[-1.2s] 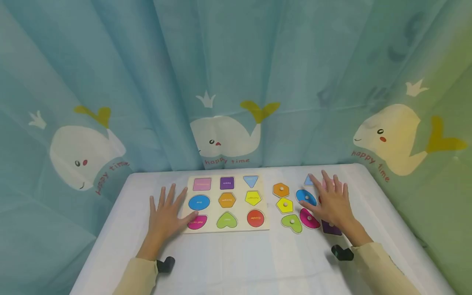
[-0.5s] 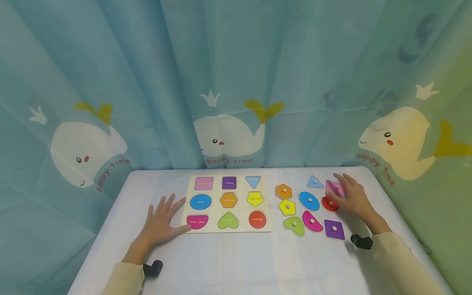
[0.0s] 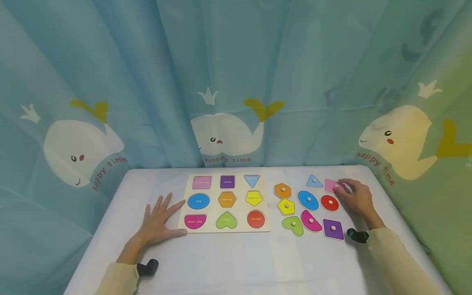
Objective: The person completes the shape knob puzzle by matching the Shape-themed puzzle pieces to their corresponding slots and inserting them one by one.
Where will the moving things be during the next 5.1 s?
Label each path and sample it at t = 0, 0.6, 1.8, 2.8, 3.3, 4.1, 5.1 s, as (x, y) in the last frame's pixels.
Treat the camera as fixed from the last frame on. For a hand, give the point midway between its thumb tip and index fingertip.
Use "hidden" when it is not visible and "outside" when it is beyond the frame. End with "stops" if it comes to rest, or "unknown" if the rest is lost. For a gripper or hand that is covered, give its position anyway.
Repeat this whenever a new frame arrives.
pink rectangle puzzle piece: (335, 187) (334, 186) (335, 187) (314, 173) (286, 168) (240, 172) (202, 182)
right hand: (337, 184) (338, 186) (338, 187) (317, 173) (288, 168) (242, 171) (202, 181)

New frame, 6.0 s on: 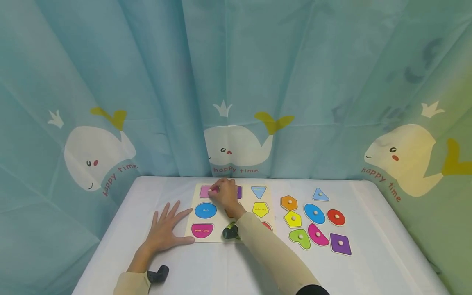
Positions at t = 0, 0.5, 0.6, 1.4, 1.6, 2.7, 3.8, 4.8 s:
right hand: (209, 192) (209, 191) (209, 190) (221, 190) (228, 192) (301, 208) (338, 240) (339, 242)

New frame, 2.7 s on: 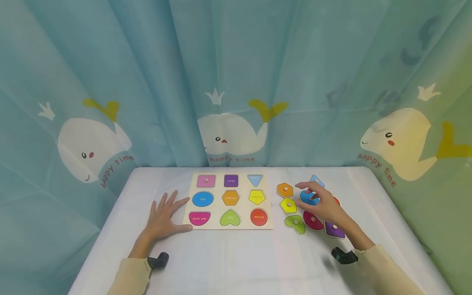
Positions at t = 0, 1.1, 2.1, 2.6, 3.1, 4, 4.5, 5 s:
purple square puzzle piece: (335, 229) (335, 227) (335, 226) (335, 227) (335, 219) (311, 188) (285, 176) (259, 175)
right hand: (296, 196) (332, 226) (334, 228) (334, 228) (336, 220) (312, 189) (285, 176) (259, 175)

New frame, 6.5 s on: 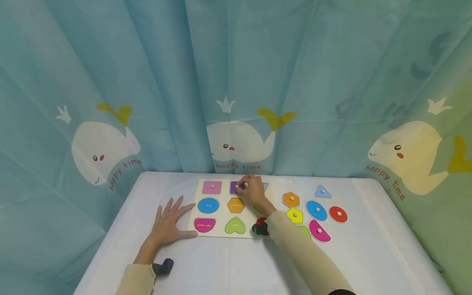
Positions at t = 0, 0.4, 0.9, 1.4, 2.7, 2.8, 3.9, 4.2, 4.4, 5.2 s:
right hand: (237, 188) (236, 189) (236, 189) (239, 188) (302, 183) (306, 183) (325, 192) stops

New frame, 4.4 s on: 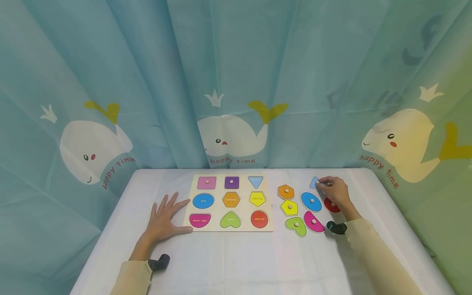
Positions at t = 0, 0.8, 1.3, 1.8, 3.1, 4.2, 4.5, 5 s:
light blue triangle puzzle piece: (316, 183) (316, 180) (304, 176) (285, 174) (255, 181) stops
right hand: (320, 184) (319, 181) (306, 176) (286, 175) (256, 180) (255, 181) (255, 181) (259, 180)

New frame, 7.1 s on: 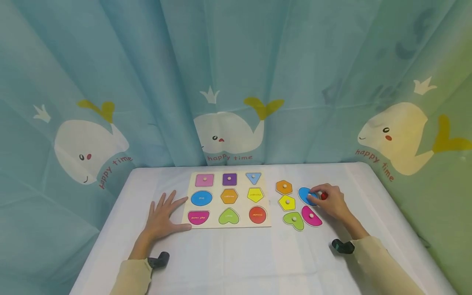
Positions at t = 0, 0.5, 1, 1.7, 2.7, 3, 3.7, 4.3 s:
blue oval puzzle piece: (309, 197) (309, 196) (309, 196) (296, 185) (249, 175) (233, 177) (208, 193) (202, 199)
right hand: (310, 195) (310, 197) (310, 196) (297, 185) (249, 175) (232, 177) (207, 193) (201, 198)

